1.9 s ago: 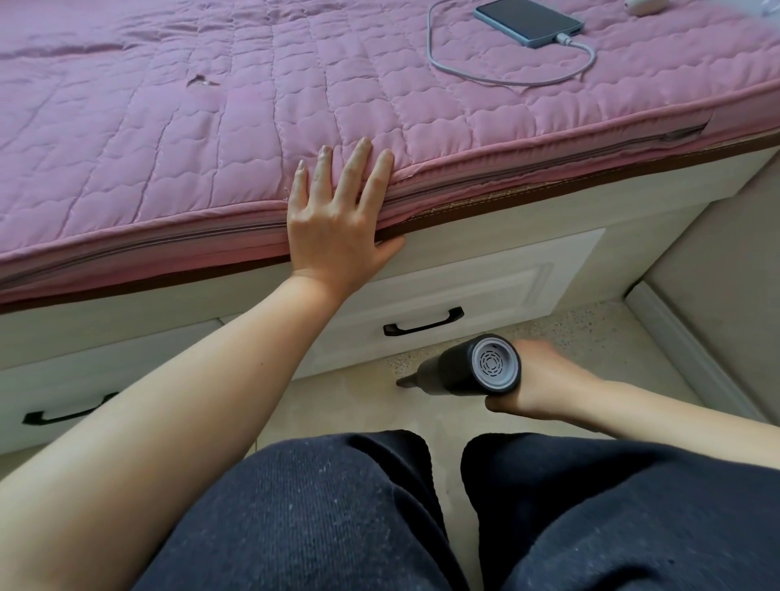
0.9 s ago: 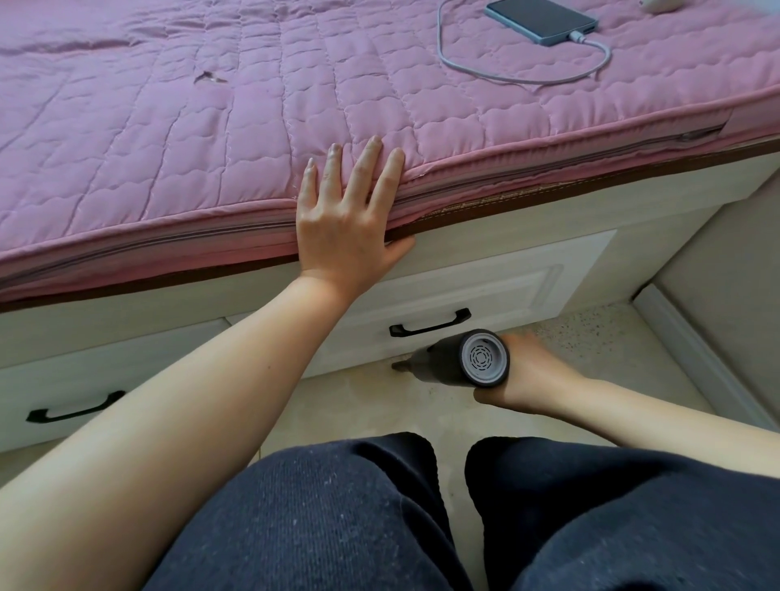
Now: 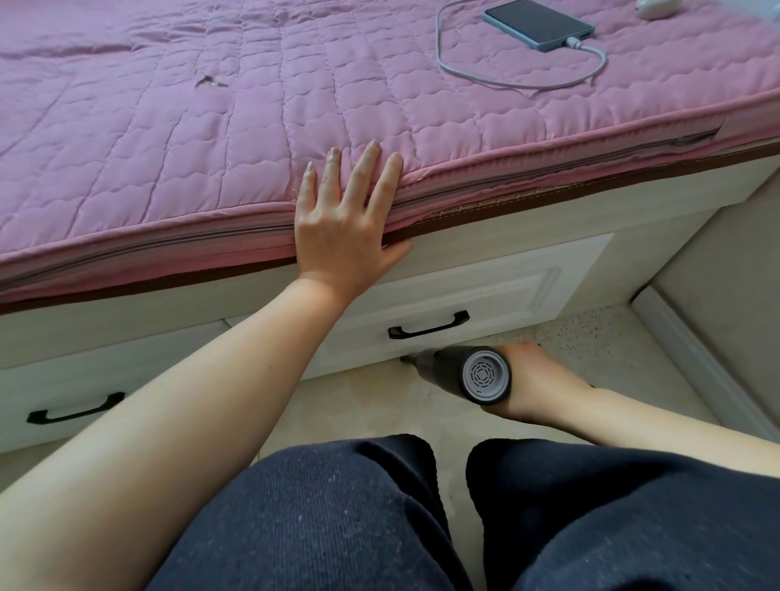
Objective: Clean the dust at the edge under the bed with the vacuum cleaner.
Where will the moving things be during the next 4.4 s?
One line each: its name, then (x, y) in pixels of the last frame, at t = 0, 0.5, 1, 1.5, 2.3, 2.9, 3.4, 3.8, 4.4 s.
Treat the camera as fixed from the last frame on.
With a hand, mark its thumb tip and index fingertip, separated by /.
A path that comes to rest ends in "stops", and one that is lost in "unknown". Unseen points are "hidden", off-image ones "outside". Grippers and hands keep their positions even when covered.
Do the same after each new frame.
black handheld vacuum cleaner: (461, 370) (477, 346) (475, 356) (483, 362) (496, 375) (514, 384) (536, 394) (530, 383) (492, 341)
right hand: (478, 396)/(479, 384) (492, 383)/(501, 370) (496, 392)/(505, 376) (501, 400)/(510, 383) (518, 410)/(527, 396) (544, 421)/(562, 409) (565, 432)/(583, 417) (554, 423)/(572, 406) (518, 366)/(517, 351)

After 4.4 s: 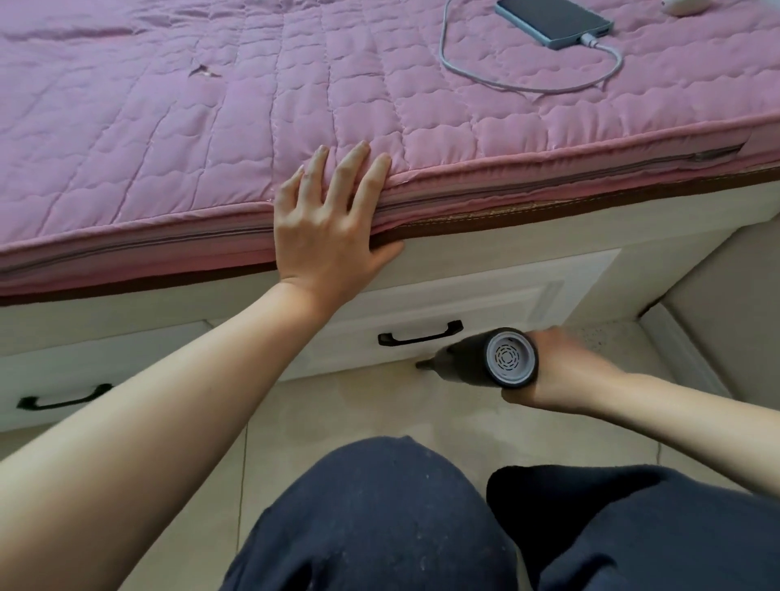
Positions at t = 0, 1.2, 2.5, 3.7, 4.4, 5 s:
black handheld vacuum cleaner: (481, 358) (513, 341) (552, 361) (573, 400) (589, 407) (592, 387)
left hand: (394, 226)/(368, 154) (456, 227)/(440, 137) (453, 225)/(437, 144) (447, 233)/(441, 144) (453, 234)/(441, 138) (492, 226)/(490, 125)
right hand: (506, 387)/(506, 371) (541, 370)/(551, 359) (583, 394)/(591, 374) (614, 431)/(599, 406) (641, 434)/(628, 420) (633, 414)/(638, 394)

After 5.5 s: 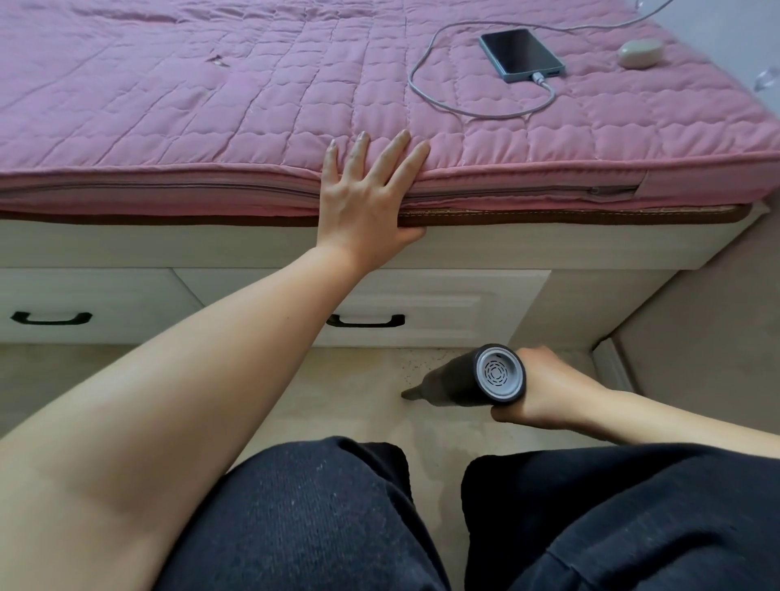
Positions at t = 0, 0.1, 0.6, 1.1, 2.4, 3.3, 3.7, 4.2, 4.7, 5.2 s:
black handheld vacuum cleaner: (470, 379) (468, 377) (457, 366) (450, 361) (471, 346) (469, 348) (472, 353) (474, 360) (478, 365) (486, 371)
right hand: (500, 408)/(510, 394) (497, 405)/(507, 391) (484, 394)/(491, 383) (471, 389)/(479, 375) (490, 379)/(496, 363) (490, 381)/(494, 365) (493, 385)/(498, 369) (498, 392)/(501, 376) (503, 396)/(510, 379) (511, 403)/(519, 387)

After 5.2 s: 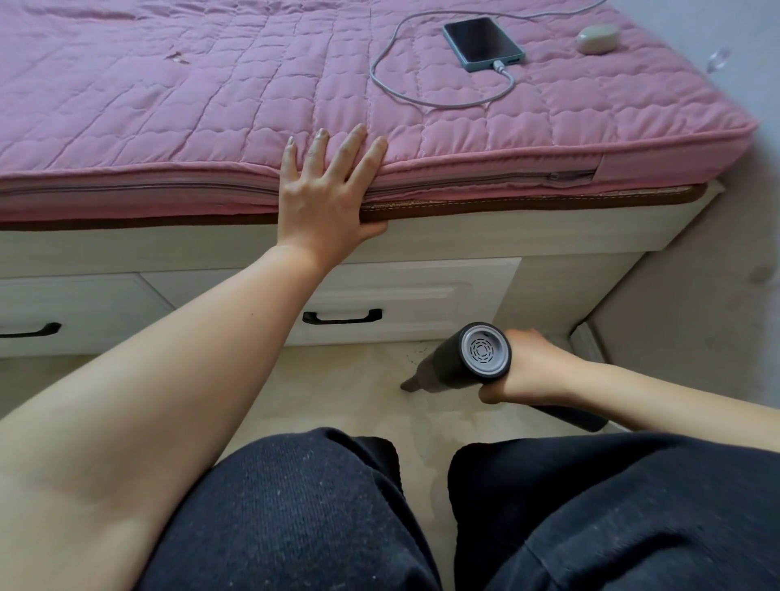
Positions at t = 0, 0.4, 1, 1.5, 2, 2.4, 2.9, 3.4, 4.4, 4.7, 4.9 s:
black handheld vacuum cleaner: (459, 359) (468, 368) (485, 386) (499, 403) (513, 402) (515, 375) (498, 358) (477, 349) (474, 340) (487, 336) (492, 334)
left hand: (379, 223)/(372, 139) (379, 225)/(370, 139) (391, 221)/(378, 129) (430, 218)/(436, 130) (451, 215)/(457, 123) (445, 212)/(451, 133) stops
right hand: (484, 390)/(492, 373) (495, 399)/(506, 381) (521, 416)/(533, 394) (537, 433)/(538, 425) (556, 431)/(556, 413) (550, 403)/(560, 382) (529, 385)/(536, 369) (505, 375)/(513, 362) (494, 368)/(507, 354) (509, 366)/(515, 351) (511, 366)/(520, 351)

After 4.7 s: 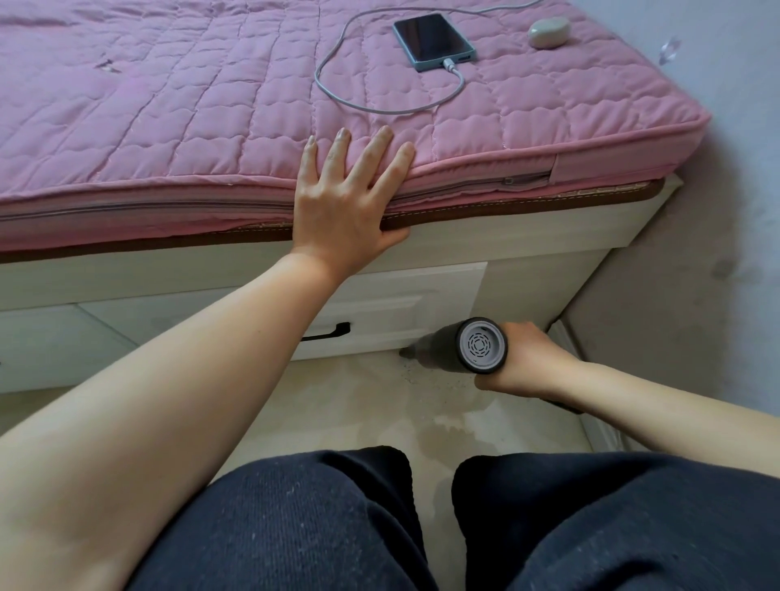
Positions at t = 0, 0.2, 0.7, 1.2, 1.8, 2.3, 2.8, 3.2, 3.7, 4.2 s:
black handheld vacuum cleaner: (455, 347) (460, 345) (457, 352) (460, 356) (477, 366) (492, 376) (509, 392) (523, 402) (525, 381) (517, 368)
left hand: (404, 216)/(399, 139) (404, 215)/(398, 138) (402, 215)/(397, 140) (403, 217)/(397, 141) (395, 220)/(396, 143) (392, 221)/(393, 143) (392, 223)/(391, 146) (398, 221)/(394, 143) (404, 219)/(409, 134) (447, 215)/(452, 134)
right hand: (479, 377)/(483, 362) (481, 378)/(489, 362) (485, 383)/(491, 367) (490, 388)/(502, 373) (506, 398)/(521, 379) (528, 410)/(533, 392) (550, 427)/(555, 410) (569, 440)/(568, 431) (564, 411)/(584, 391) (552, 399)/(571, 385)

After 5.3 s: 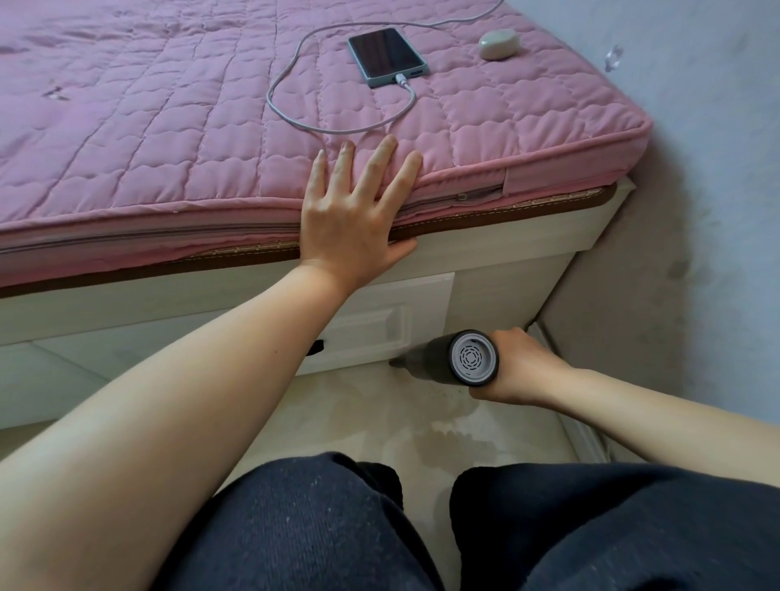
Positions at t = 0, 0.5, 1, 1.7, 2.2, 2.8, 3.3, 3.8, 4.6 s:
black handheld vacuum cleaner: (446, 358) (454, 355) (464, 350) (479, 356) (484, 362) (494, 372) (498, 382) (480, 365) (468, 361)
right hand: (472, 386)/(481, 374) (481, 381)/(489, 370) (490, 383)/(500, 367) (507, 392)/(519, 375) (513, 395)/(524, 378) (525, 406)/(539, 391) (530, 418)/(543, 404) (509, 396)/(523, 385) (493, 389)/(501, 380)

